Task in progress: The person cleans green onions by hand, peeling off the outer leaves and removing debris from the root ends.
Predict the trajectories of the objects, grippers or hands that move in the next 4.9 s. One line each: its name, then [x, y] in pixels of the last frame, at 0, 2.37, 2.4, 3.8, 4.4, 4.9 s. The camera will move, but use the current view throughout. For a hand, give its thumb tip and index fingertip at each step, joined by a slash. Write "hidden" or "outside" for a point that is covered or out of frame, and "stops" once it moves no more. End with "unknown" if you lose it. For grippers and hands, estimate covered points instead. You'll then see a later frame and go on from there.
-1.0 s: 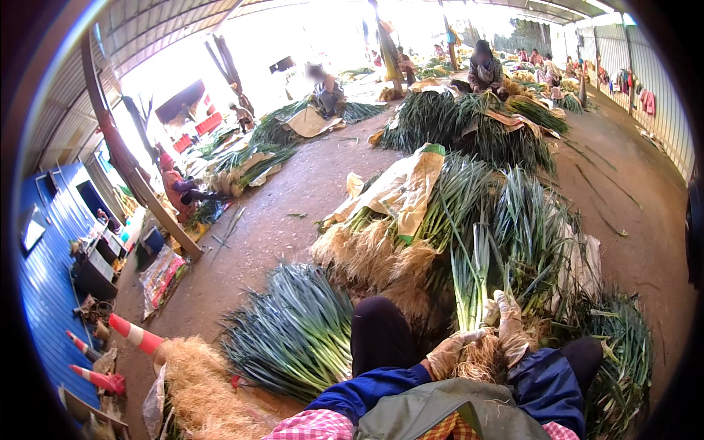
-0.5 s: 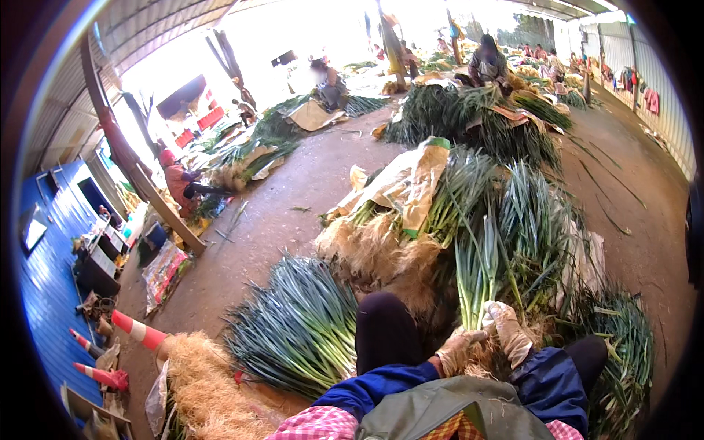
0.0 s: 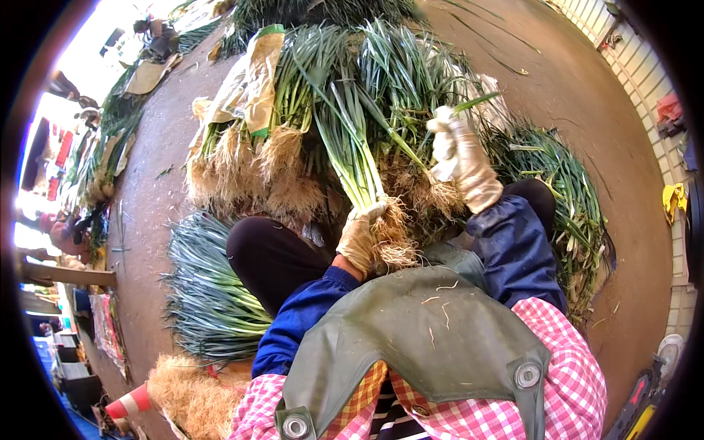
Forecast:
bunch of green onions with pale stalks: [361, 181] [362, 172] [358, 177] [364, 166] [368, 174] [363, 176]
left hand: [382, 204]/[384, 198] [392, 194]/[396, 193] [392, 195]/[395, 193] [395, 206]/[405, 197] [395, 206]/[407, 207] [385, 199]/[390, 197]
right hand: [444, 116]/[439, 123] [561, 161]/[563, 156] [545, 154]/[545, 150] [384, 162]/[381, 172] [388, 159]/[393, 167] [394, 184]/[384, 184]

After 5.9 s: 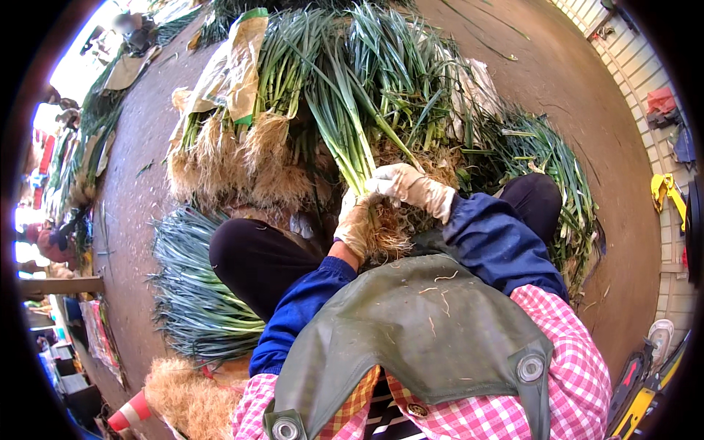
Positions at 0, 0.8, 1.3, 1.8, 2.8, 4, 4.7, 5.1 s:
bunch of green onions with pale stalks: [355, 165] [352, 157] [347, 156] [347, 150] [345, 153] [355, 153] [337, 156] [354, 158]
left hand: [381, 190]/[381, 179] [386, 190]/[390, 188] [380, 194]/[390, 182] [365, 180]/[378, 172] [381, 194]/[387, 176] [388, 196]/[393, 178] [362, 184]/[373, 185] [372, 181]/[386, 178]
right hand: [368, 186]/[368, 191] [385, 146]/[395, 140] [368, 139]/[357, 148] [387, 133]/[382, 141] [386, 160]/[381, 168] [391, 172]/[391, 174] [420, 192]/[415, 205] [560, 164]/[565, 158]

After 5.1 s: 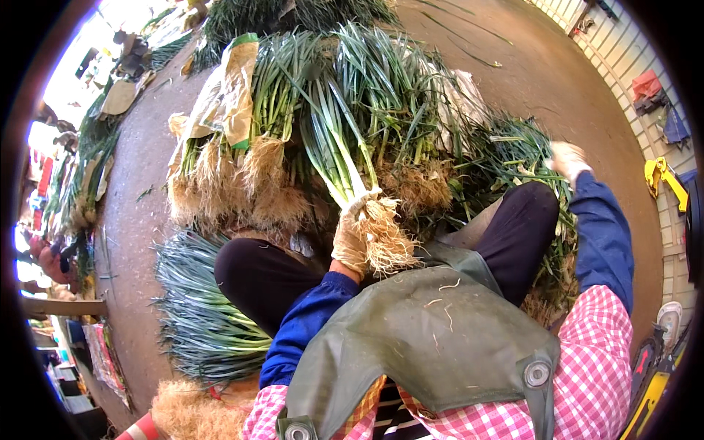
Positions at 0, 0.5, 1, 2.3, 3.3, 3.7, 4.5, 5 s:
bunch of green onions with pale stalks: [347, 176] [338, 183] [346, 177] [348, 181] [339, 189] [347, 179] [352, 185] [369, 164]
left hand: [364, 196]/[378, 192] [362, 204]/[372, 196] [358, 200]/[368, 198] [369, 206]/[380, 199] [363, 212]/[373, 211] [362, 205]/[374, 206] [360, 201]/[369, 205] [349, 192]/[362, 192]
right hand: [547, 164]/[552, 157] [360, 178]/[369, 181] [405, 244]/[410, 244] [401, 225]/[402, 228] [351, 175]/[357, 184] [379, 167]/[374, 173] [363, 209]/[361, 212] [407, 167]/[392, 164]

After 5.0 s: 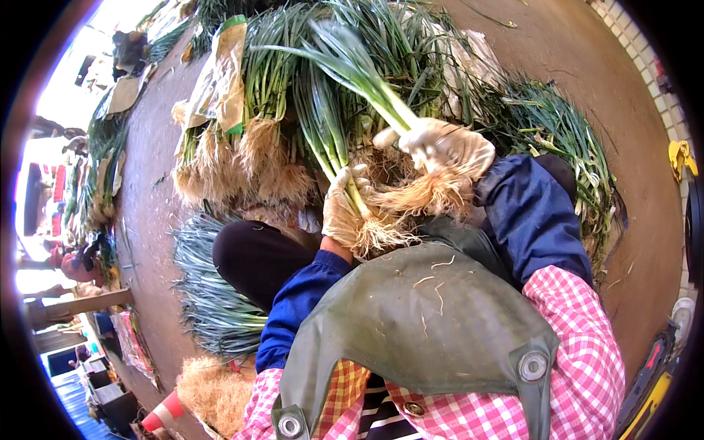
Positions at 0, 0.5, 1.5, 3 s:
bunch of green onions with pale stalks: [368, 137] [365, 156] [381, 120] [373, 144]
left hand: [350, 167]/[365, 166] [369, 173]/[375, 168] [358, 163]/[374, 164] [377, 160]/[383, 165]
right hand: [409, 140]/[394, 136] [367, 195]/[365, 190] [413, 143]/[391, 146] [399, 178]/[383, 186]

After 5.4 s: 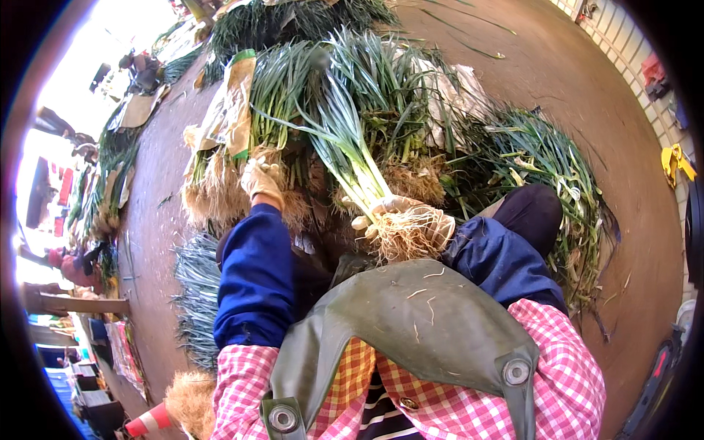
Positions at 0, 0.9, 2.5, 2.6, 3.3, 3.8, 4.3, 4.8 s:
bunch of green onions with pale stalks: [365, 181] [386, 175] hidden hidden hidden hidden hidden hidden
bunch of green onions with yellowish outer leaves: [271, 137] [274, 141] [471, 122] [479, 124] [457, 113] [455, 107] [440, 104] [427, 109]
left hand: [263, 159]/[268, 161] [272, 163]/[274, 161] [517, 137]/[525, 133] [514, 139]/[524, 133] [495, 133]/[494, 113] [478, 119]/[471, 100] [462, 110]/[459, 98] [462, 116]/[460, 105]
right hand: [383, 208]/[356, 203] [411, 199]/[393, 195] [600, 55]/[599, 61] [621, 70]/[619, 76] [555, 29]/[555, 35] [511, 64]/[509, 30] [514, 69]/[508, 69] [562, 69]/[554, 72]

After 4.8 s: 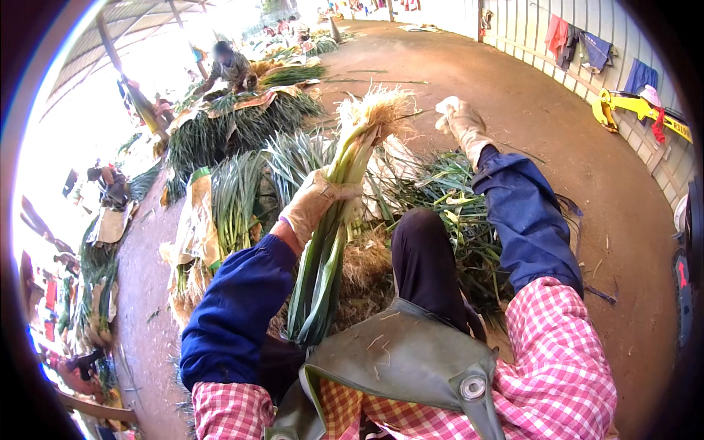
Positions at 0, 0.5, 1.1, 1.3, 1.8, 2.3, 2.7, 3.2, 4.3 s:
bunch of green onions with yellowish outer leaves: [339, 192] [344, 177] [339, 184] [335, 189] [322, 161] [336, 170] [334, 160] [332, 175] [348, 179]
left hand: [365, 188]/[364, 179] [363, 180]/[361, 170] [330, 167]/[354, 172] [336, 178]/[355, 175] [337, 155]/[337, 153] [343, 154]/[354, 160] [340, 150]/[340, 149] [350, 164]/[354, 157] [359, 174]/[360, 173]
right hand: [448, 103]/[443, 109] [440, 148]/[439, 142] [348, 136]/[339, 130] [342, 135]/[330, 130] [440, 31]/[430, 29] [378, 78]/[376, 79] [343, 113]/[338, 124] [360, 122]/[355, 124] [365, 120]/[358, 110]

